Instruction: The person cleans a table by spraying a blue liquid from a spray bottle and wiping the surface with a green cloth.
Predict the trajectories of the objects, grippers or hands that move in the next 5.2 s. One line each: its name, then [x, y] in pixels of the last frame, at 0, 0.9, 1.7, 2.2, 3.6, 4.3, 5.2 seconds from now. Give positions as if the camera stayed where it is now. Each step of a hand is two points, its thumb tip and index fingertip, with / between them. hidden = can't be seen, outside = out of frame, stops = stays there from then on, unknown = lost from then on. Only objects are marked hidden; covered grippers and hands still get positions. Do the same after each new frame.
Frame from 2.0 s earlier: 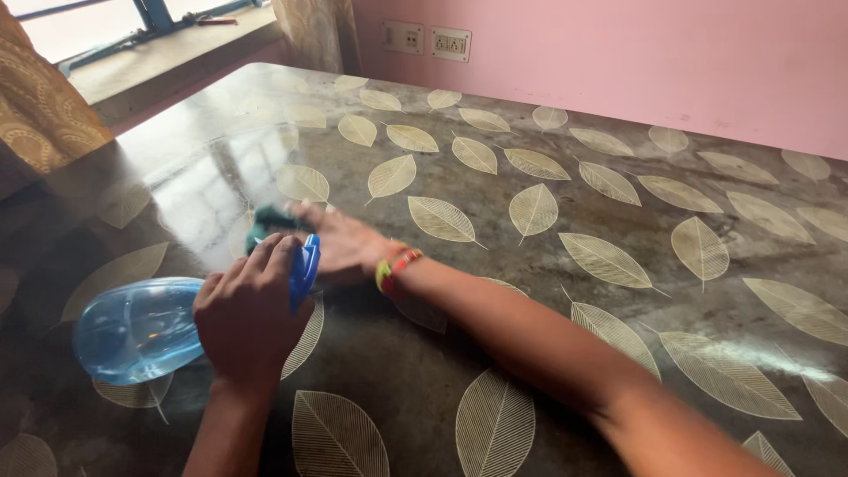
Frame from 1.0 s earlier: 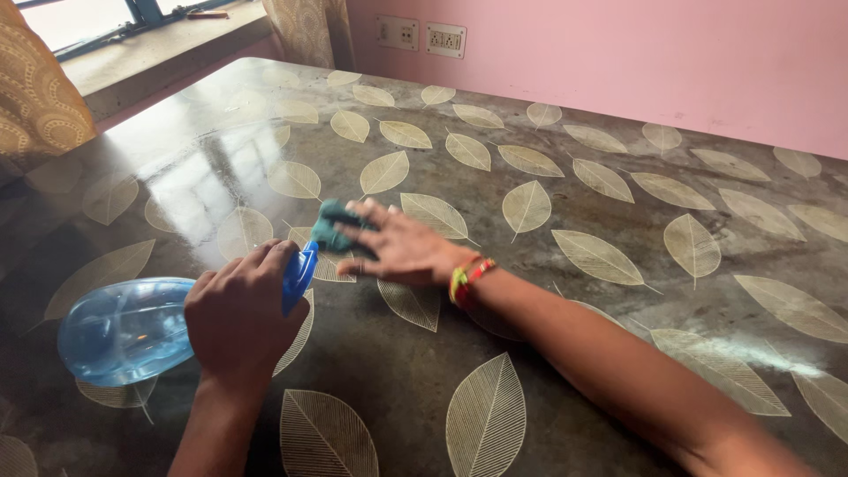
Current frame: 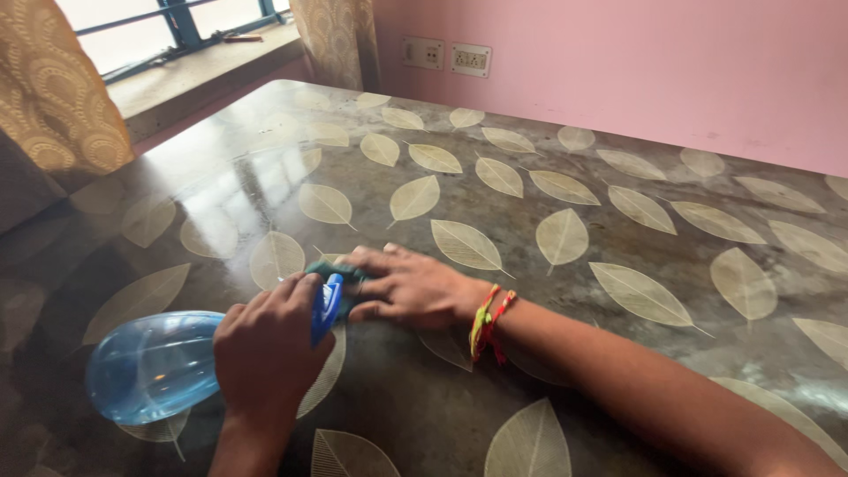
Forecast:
blue spray bottle: [182, 358] [193, 372] [221, 353] [223, 349] [332, 310] [323, 301] [388, 261]
green cloth: [338, 284] [520, 276] [413, 252] [445, 351] [540, 229] [553, 213] [619, 219]
left hand: [320, 324]/[311, 276] [333, 289]/[338, 260] [359, 308]/[366, 274] [354, 308]/[362, 272] [445, 278]/[461, 247] [431, 261]/[443, 233] [487, 233]/[502, 224]
right hand: [361, 320]/[340, 296] [546, 313]/[515, 271] [418, 292]/[407, 252] [477, 404]/[450, 340] [538, 266]/[537, 226] [556, 239]/[549, 215] [631, 231]/[620, 227]

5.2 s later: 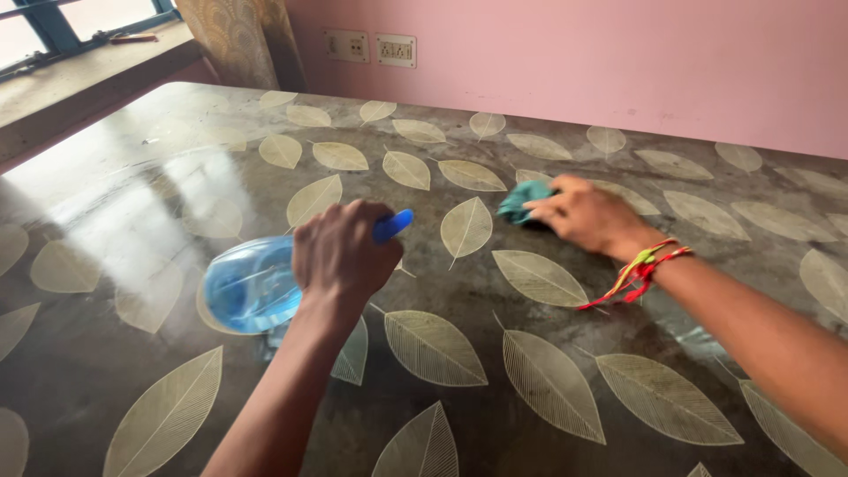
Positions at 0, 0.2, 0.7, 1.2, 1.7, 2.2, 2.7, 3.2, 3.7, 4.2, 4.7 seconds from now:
blue spray bottle: [269, 278] [301, 246] [275, 201] [259, 191] [249, 187] [256, 185] [258, 191] [219, 212] [126, 244] [145, 254] [159, 246]
green cloth: [525, 203] [584, 188] [470, 163] [531, 152] [403, 169] [498, 142] [416, 198] [431, 156] [399, 149] [361, 193] [382, 163]
left hand: [378, 235]/[395, 223] [403, 199]/[405, 198] [375, 144]/[358, 144] [358, 127]/[351, 140] [357, 124]/[342, 131] [366, 124]/[360, 141] [365, 140]/[357, 148] [327, 138]/[304, 144] [254, 181]/[243, 178] [273, 223]/[260, 227] [290, 246]/[280, 207]
right hand: [535, 214]/[527, 210] [589, 187]/[592, 182] [462, 170]/[473, 150] [537, 156]/[537, 147] [406, 181]/[405, 161] [482, 138]/[509, 143] [427, 215]/[423, 186] [421, 157]/[446, 143] [398, 149]/[409, 132] [375, 200]/[360, 183] [387, 170]/[391, 158]

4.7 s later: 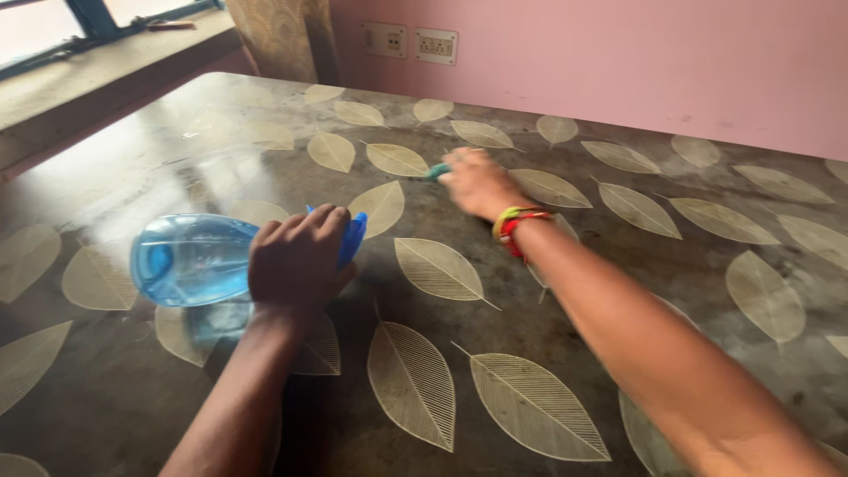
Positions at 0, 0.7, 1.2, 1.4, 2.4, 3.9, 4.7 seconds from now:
green cloth: [439, 172] [495, 176] [426, 211] [393, 227] [486, 214] [390, 288] [449, 273]
left hand: [349, 260]/[341, 220] [349, 265]/[344, 224] [346, 254]/[333, 201] [343, 258]/[334, 206] [348, 256]/[343, 211] [358, 273]/[358, 229] [357, 274]/[371, 241]
right hand: [444, 180]/[448, 167] [508, 177]/[507, 161] [357, 238]/[346, 221] [409, 237]/[392, 218] [500, 227]/[484, 202] [410, 316]/[393, 274] [467, 289]/[447, 256]

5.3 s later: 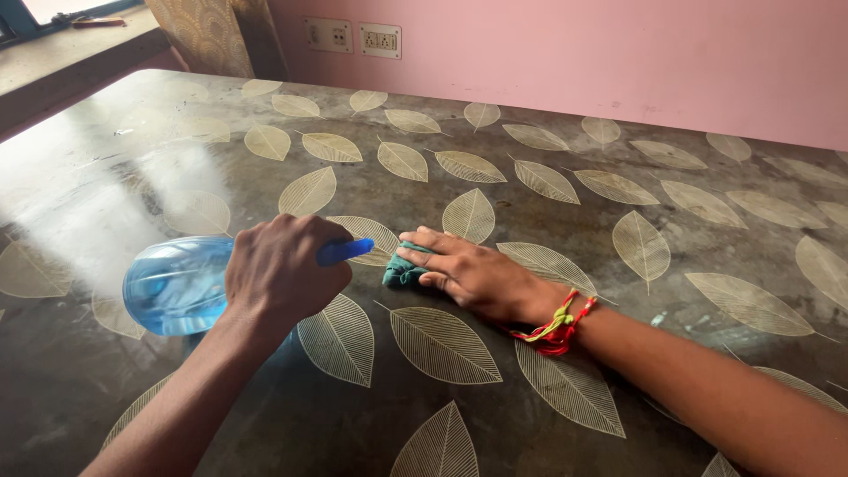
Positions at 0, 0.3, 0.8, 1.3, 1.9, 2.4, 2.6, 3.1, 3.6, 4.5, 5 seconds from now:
blue spray bottle: [201, 280] [209, 284] [225, 279] [229, 284] [242, 307] [228, 330] [203, 346] [57, 408] outside outside outside
green cloth: [405, 265] [448, 209] [438, 246] [488, 280] [508, 257] [541, 227] [498, 293] [476, 257] [315, 455] [225, 296] [184, 416]
left hand: [334, 265]/[349, 243] [342, 264]/[359, 239] [348, 269]/[369, 251] [356, 267]/[372, 245] [372, 277]/[388, 263] [367, 298]/[384, 280] [348, 300]/[368, 291] [238, 314]/[251, 292] [149, 350]/[149, 314] [126, 408]/[96, 339] [113, 405]/[89, 345]
right hand: [423, 280]/[403, 253] [459, 217]/[448, 197] [458, 254]/[436, 230] [509, 301]/[484, 265] [522, 272]/[506, 241] [555, 238]/[543, 216] [518, 316]/[502, 279] [489, 272]/[480, 240] [335, 455]/[300, 418] [241, 295]/[214, 276] [209, 448]/[166, 400]

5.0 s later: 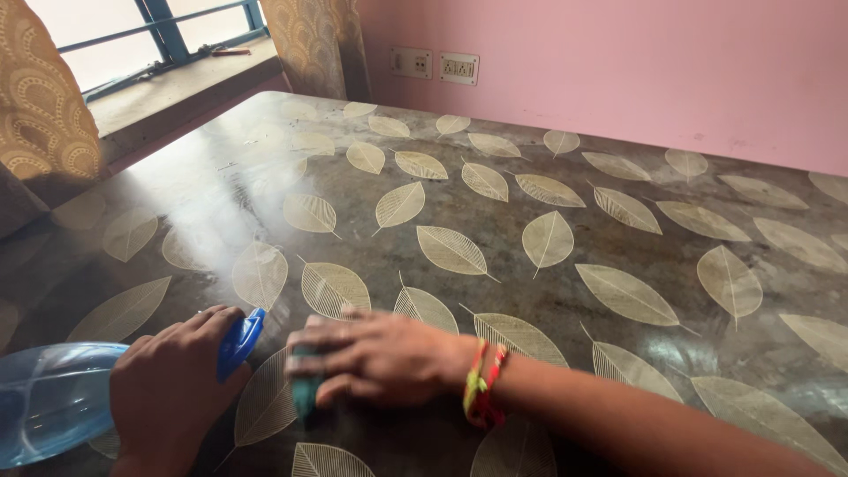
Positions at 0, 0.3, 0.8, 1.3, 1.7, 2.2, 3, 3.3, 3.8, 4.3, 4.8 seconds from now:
blue spray bottle: [82, 395] [42, 430] outside outside outside outside outside outside outside outside outside
green cloth: [305, 378] [304, 290] [268, 433] [158, 310] [201, 419] [204, 281] [217, 370] [210, 272] [366, 259] [233, 436] [181, 296]
left hand: [246, 360]/[236, 307] [226, 363]/[212, 337] [150, 380]/[132, 341] [156, 386]/[130, 332] [146, 396]/[113, 332] [175, 378]/[150, 332] [167, 382]/[145, 329] [180, 393]/[150, 331] [184, 385]/[160, 325] [171, 380]/[146, 326] [200, 388]/[164, 331]
right hand: [325, 408]/[289, 362] [306, 305]/[295, 270] outside/[251, 400] [169, 339]/[151, 301] [222, 459]/[189, 380] [202, 306]/[202, 259] [223, 411]/[204, 336] [207, 300]/[205, 258] [360, 285]/[357, 242] outside/[212, 445] [201, 314]/[170, 281]

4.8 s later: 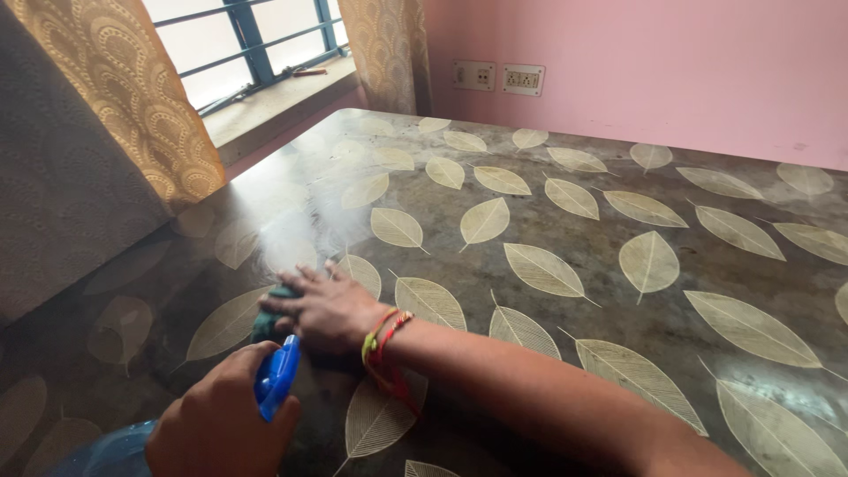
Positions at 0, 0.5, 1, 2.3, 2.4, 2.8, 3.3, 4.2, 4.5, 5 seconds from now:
blue spray bottle: [122, 450] [119, 454] [76, 397] [90, 390] [88, 390] [92, 388] [83, 388] [82, 388] [82, 380] outside
green cloth: [273, 313] [435, 213] [450, 277] hidden hidden [314, 210] [483, 205] [263, 333] [292, 390] outside
left hand: [295, 403]/[264, 346] [286, 402]/[262, 346] [224, 317]/[209, 279] [243, 331]/[217, 288] [247, 332]/[215, 285] [249, 334]/[222, 289] [240, 329]/[217, 285] [245, 330]/[220, 288] [239, 343]/[233, 310] outside/[178, 460]
right hand: [290, 331]/[264, 298] [441, 217]/[430, 202] [453, 288]/[435, 265] [242, 333]/[219, 302] [233, 335]/[207, 300] [318, 212]/[315, 198] [490, 213]/[484, 196] [258, 359]/[247, 316] [308, 420]/[285, 372] outside/[289, 475]

